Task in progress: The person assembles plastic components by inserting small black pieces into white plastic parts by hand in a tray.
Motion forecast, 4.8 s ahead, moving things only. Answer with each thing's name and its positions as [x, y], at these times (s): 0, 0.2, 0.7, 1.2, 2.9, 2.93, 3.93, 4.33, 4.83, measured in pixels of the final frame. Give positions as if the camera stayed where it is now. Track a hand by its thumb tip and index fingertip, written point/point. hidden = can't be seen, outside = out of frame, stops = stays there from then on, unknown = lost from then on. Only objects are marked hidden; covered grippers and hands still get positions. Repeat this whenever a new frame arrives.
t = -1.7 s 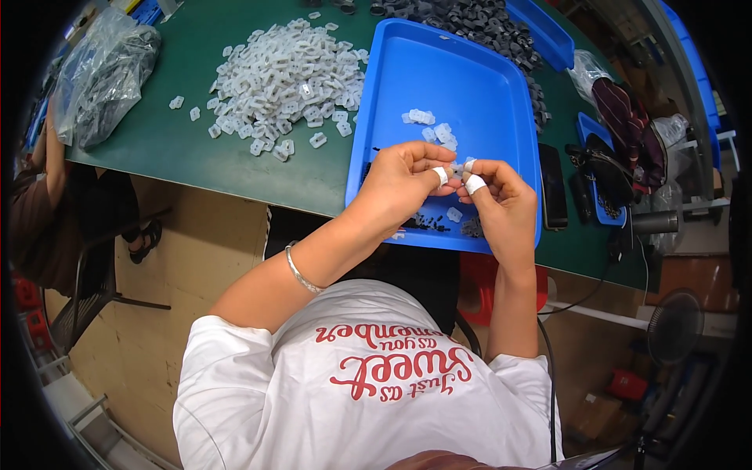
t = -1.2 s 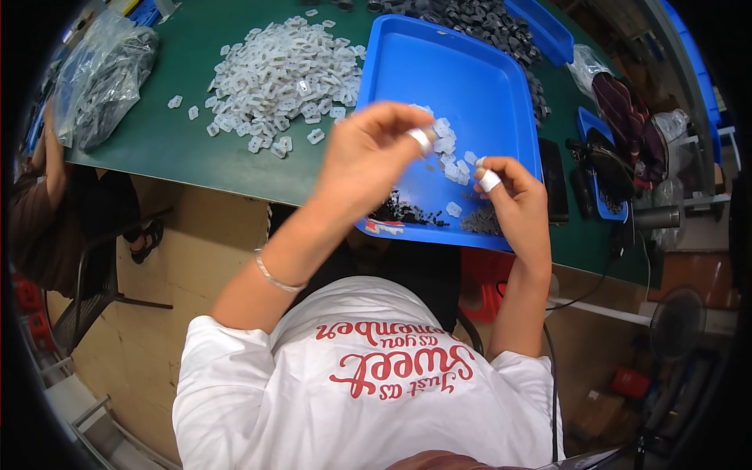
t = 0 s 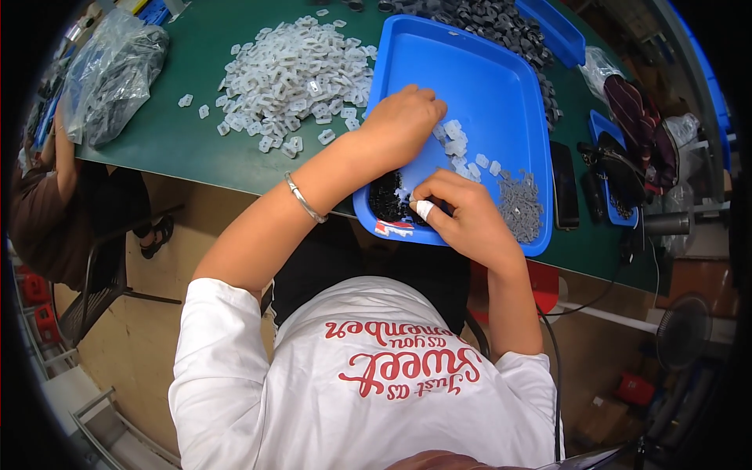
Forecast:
white plastic housing: hidden hidden [454, 163] [453, 169] [460, 181] [460, 180] [459, 171] [459, 171] [462, 180]
small black insert: hidden [432, 194] [467, 169] [459, 173] hidden hidden hidden hidden hidden
left hand: [424, 124]/[435, 116] [419, 119]/[426, 112] [450, 163]/[448, 154] [440, 169]/[457, 158] [459, 182]/[462, 171] [458, 182]/[461, 172] [450, 171]/[453, 160] [450, 171]/[458, 159] [452, 179]/[459, 165]
right hand: [426, 207]/[423, 201] [438, 197]/[437, 195] [470, 179]/[472, 165] [469, 178]/[473, 159] [500, 203]/[492, 191] [499, 203]/[491, 190] [487, 170]/[485, 168] [484, 179]/[477, 168] [474, 183]/[477, 166]

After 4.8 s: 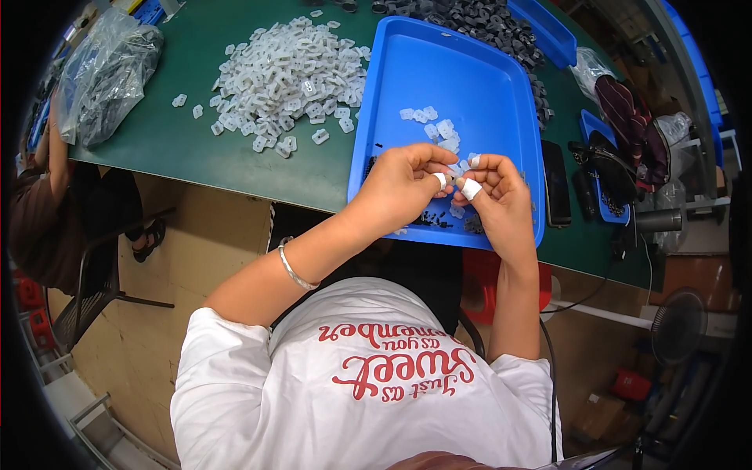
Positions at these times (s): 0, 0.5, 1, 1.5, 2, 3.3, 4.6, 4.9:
white plastic housing: [454, 179] [453, 176] [456, 175] [457, 175] [436, 150] hidden hidden hidden
translucent white plastic cover: [456, 179] [455, 176] [457, 175] [458, 175] [436, 150] hidden hidden hidden
left hand: [444, 177]/[451, 163] [448, 174]/[453, 162] [449, 176]/[453, 164] [449, 176]/[454, 165] [432, 150]/[435, 137] [435, 143]/[437, 135] [196, 75]/[173, 73] [257, 52]/[240, 47]
right hand: [465, 181]/[469, 165] [462, 176]/[466, 168] [468, 179]/[464, 170] [468, 179]/[466, 171] [458, 184]/[457, 176] [448, 203]/[445, 196] [453, 198]/[453, 192] [454, 200]/[454, 197]

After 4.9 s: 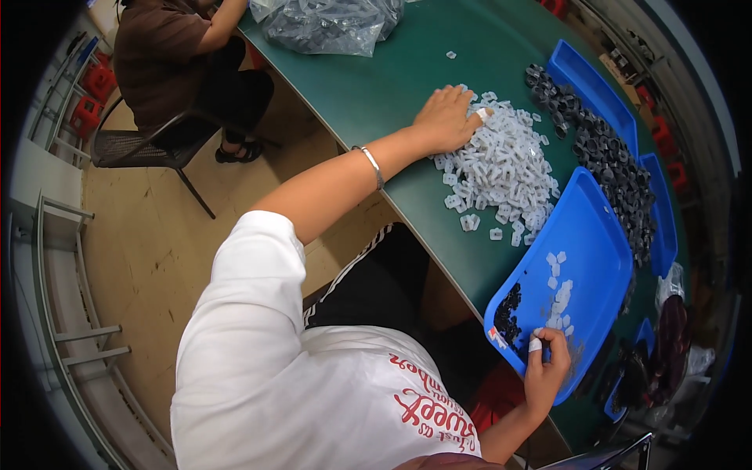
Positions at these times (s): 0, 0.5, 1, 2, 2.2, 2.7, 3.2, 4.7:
white plastic housing: hidden hidden hidden [571, 276] [557, 300] [555, 319] [551, 324] [553, 313]
left hand: [485, 115]/[467, 92] [478, 61]/[457, 47] [525, 91]/[508, 97] [566, 274]/[573, 270] [554, 303]/[559, 293] [554, 316]/[556, 310] [552, 324]/[560, 311] [554, 311]/[557, 303]
right hand: [538, 340]/[541, 339] [537, 341]/[542, 337] [539, 344]/[542, 342] [548, 343]/[553, 340] [556, 340]/[562, 335] [561, 330]/[575, 320] [559, 328]/[577, 319] [561, 343]/[561, 336]

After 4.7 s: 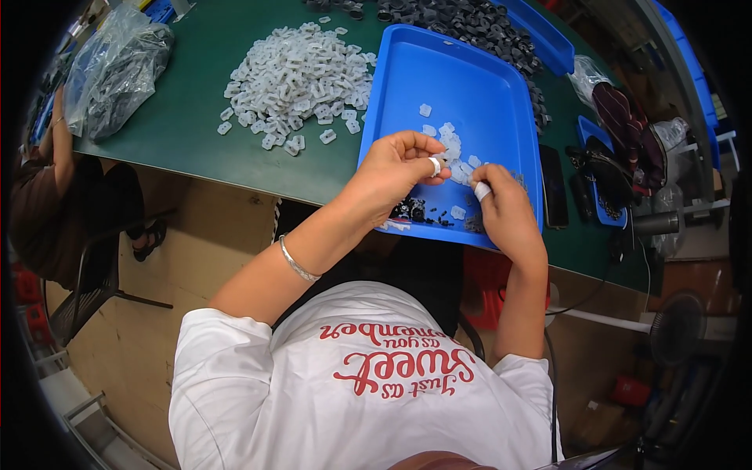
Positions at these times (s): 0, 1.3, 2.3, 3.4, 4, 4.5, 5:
white plastic housing: [443, 163] [451, 172] [449, 170] [365, 71] hidden hidden hidden
left hand: [441, 161]/[442, 152] [444, 172]/[450, 160] [441, 164]/[445, 155] [363, 74]/[374, 56] [433, 139]/[440, 131] [437, 139]/[445, 128] [434, 133]/[448, 124]
right hand: [483, 186]/[478, 180] [463, 178]/[464, 170] [460, 173]/[459, 165] [424, 187]/[421, 172] [411, 180]/[409, 174] [412, 186]/[410, 178] [412, 187]/[412, 179]

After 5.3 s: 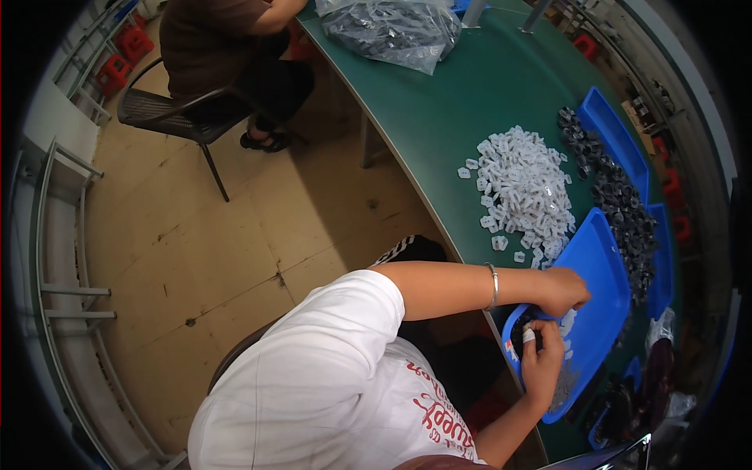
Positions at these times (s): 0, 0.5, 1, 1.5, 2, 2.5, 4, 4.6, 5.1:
white plastic housing: hidden [573, 311] [573, 315] [567, 326] [569, 332] [566, 328] [567, 335] [562, 345] [560, 339]
left hand: [563, 306]/[573, 307] [567, 308]/[573, 308] [572, 311]/[577, 311] [565, 324]/[570, 319] [569, 329]/[577, 320] [564, 324]/[570, 320] [568, 334]/[573, 323] [564, 345]/[567, 337] [560, 336]/[565, 331]
right hand: [531, 332]/[535, 329] [547, 331]/[549, 325] [564, 346]/[568, 342] [577, 342]/[577, 338] [578, 336]/[578, 333] [575, 345]/[577, 337] [575, 347]/[582, 337] [569, 368]/[574, 364] [573, 367]/[575, 365]

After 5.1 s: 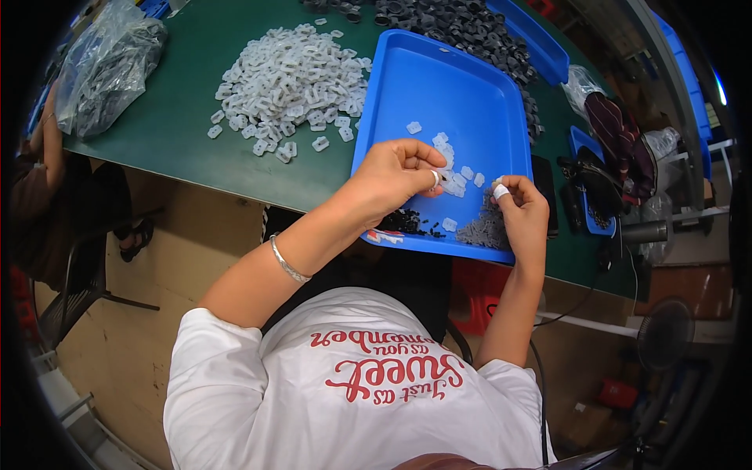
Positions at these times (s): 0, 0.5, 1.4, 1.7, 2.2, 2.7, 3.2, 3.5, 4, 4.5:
white plastic housing: [442, 177] [443, 174] [436, 154] [434, 155] [435, 155] [432, 151] [434, 154] [436, 161] [443, 168] [444, 175]
left hand: [437, 176]/[441, 166] [435, 176]/[437, 162] [426, 152]/[434, 141] [425, 154]/[434, 143] [428, 154]/[434, 143] [424, 150]/[430, 139] [426, 153]/[432, 142] [430, 159]/[434, 147] [432, 171]/[438, 157] [436, 176]/[443, 163]
right hand: [497, 188]/[498, 183] [461, 187]/[460, 177] [443, 205]/[441, 196] [439, 216]/[434, 210] [458, 203]/[449, 194] [446, 184]/[442, 176] [440, 189]/[440, 182] [451, 175]/[450, 167] [454, 171]/[459, 161] [454, 177]/[455, 167]

